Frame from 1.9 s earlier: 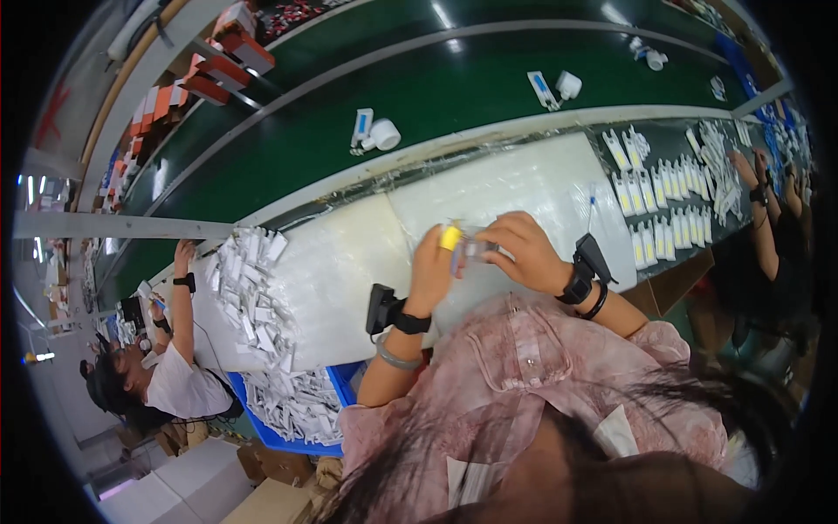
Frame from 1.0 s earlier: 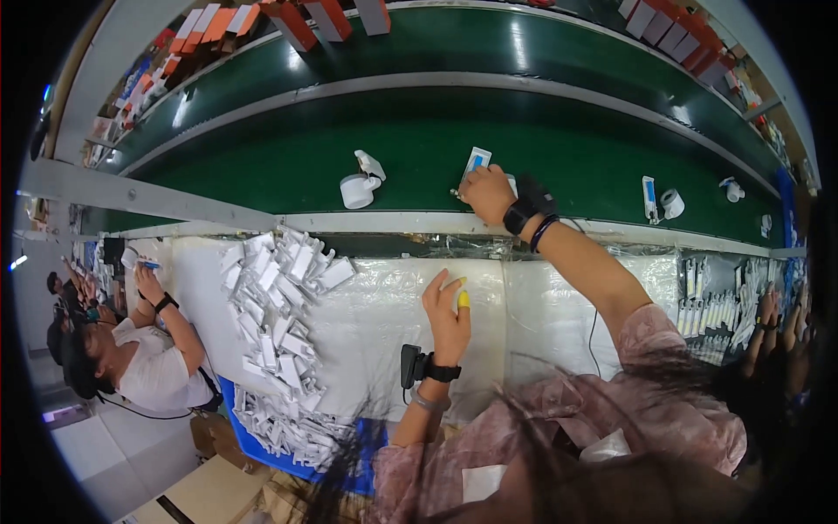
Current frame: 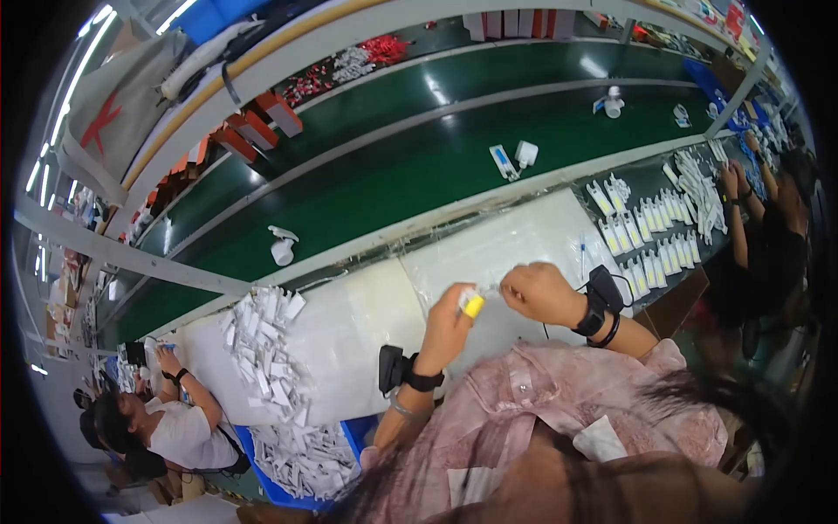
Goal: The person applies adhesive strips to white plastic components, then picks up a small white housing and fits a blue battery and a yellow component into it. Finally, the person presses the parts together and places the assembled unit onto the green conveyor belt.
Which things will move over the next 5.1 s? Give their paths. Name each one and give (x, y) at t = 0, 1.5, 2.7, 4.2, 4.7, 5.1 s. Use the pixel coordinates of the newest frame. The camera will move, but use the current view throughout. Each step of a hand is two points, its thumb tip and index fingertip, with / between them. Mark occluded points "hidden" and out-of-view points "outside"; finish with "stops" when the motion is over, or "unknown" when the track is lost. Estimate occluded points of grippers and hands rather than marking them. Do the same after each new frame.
white lamp housing with blue battery: (477, 296) (494, 296) (485, 293) (349, 196) stops
white lamp housing with blue battery: (513, 160) (513, 160) (513, 160) (490, 284) (470, 287) (488, 290)
left hand: (473, 301)/(476, 285) (489, 318)/(491, 290) (487, 310)/(490, 301) (474, 283)/(453, 247) (491, 299)/(477, 273) (484, 284)/(493, 266)
right hand: (506, 297)/(507, 294) (504, 309)/(505, 301) (499, 313)/(499, 306) (482, 265)/(476, 263) (511, 294)/(511, 287) (519, 284)/(521, 275)

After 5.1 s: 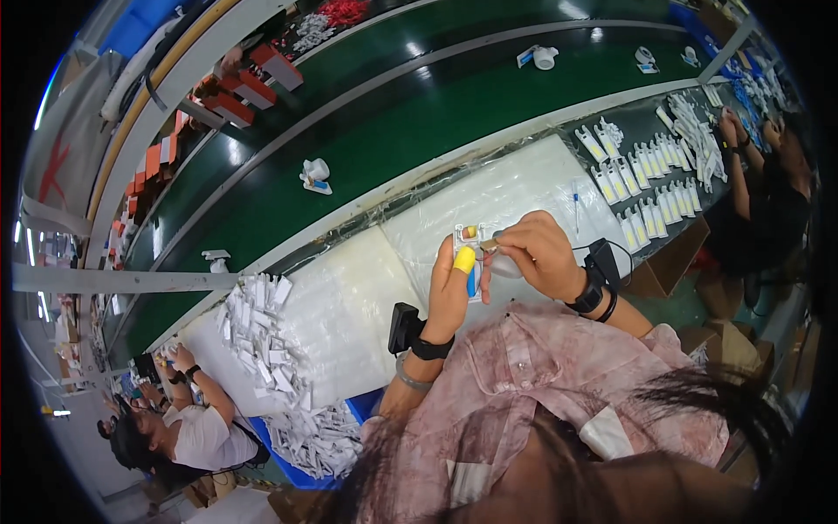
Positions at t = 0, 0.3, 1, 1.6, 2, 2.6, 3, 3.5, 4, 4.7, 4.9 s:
white lamp housing with blue battery: (473, 255) (477, 247) (478, 248) (471, 250) (469, 246) (468, 230) (466, 221) (459, 201) (338, 107) stops
white lamp housing with blue battery: (538, 58) (538, 58) (538, 58) (538, 58) (538, 58) (538, 58) (538, 58) (538, 58) (478, 67) (490, 115) (571, 237)
left hand: (466, 250)/(475, 229) (475, 271)/(481, 238) (481, 274)/(486, 238) (485, 267)/(483, 240) (485, 267)/(479, 237) (488, 264)/(488, 244) (492, 262)/(495, 251) (458, 224)/(467, 220) (384, 198)/(361, 177) (450, 212)/(421, 175) (461, 265)/(455, 234)
right hand: (505, 247)/(505, 239) (501, 260)/(501, 252) (504, 263)/(501, 256) (499, 264)/(496, 257) (499, 264)/(497, 254) (499, 261)/(495, 251) (499, 262)/(500, 254) (478, 232)/(475, 219) (495, 73)/(493, 64) (479, 181)/(472, 185) (466, 255)/(465, 264)

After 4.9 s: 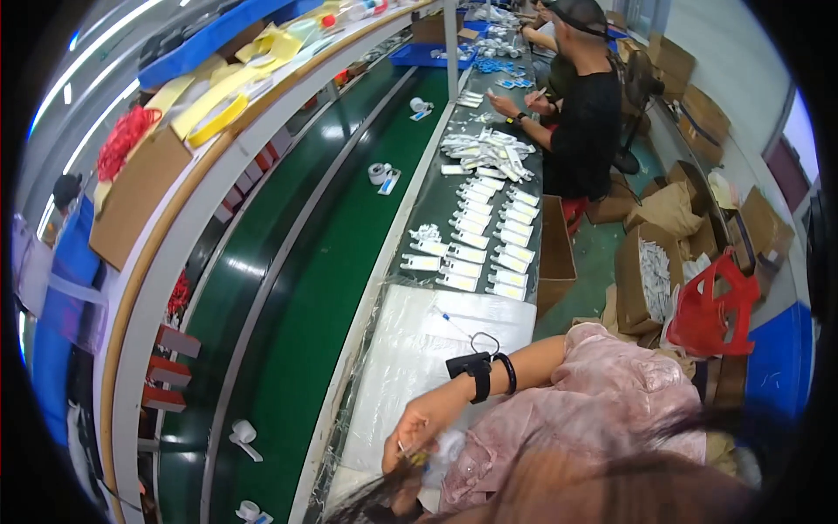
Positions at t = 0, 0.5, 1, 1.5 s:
white lamp housing with blue battery: (439, 455) (479, 446) (453, 449) (444, 451)
left hand: (418, 449)/(394, 433) (433, 438)/(424, 423) (419, 433)/(414, 421) (410, 436)/(408, 426)
right hand: (412, 452)/(418, 455) (448, 452)/(444, 454) (448, 451)/(444, 446) (444, 436)/(443, 429)

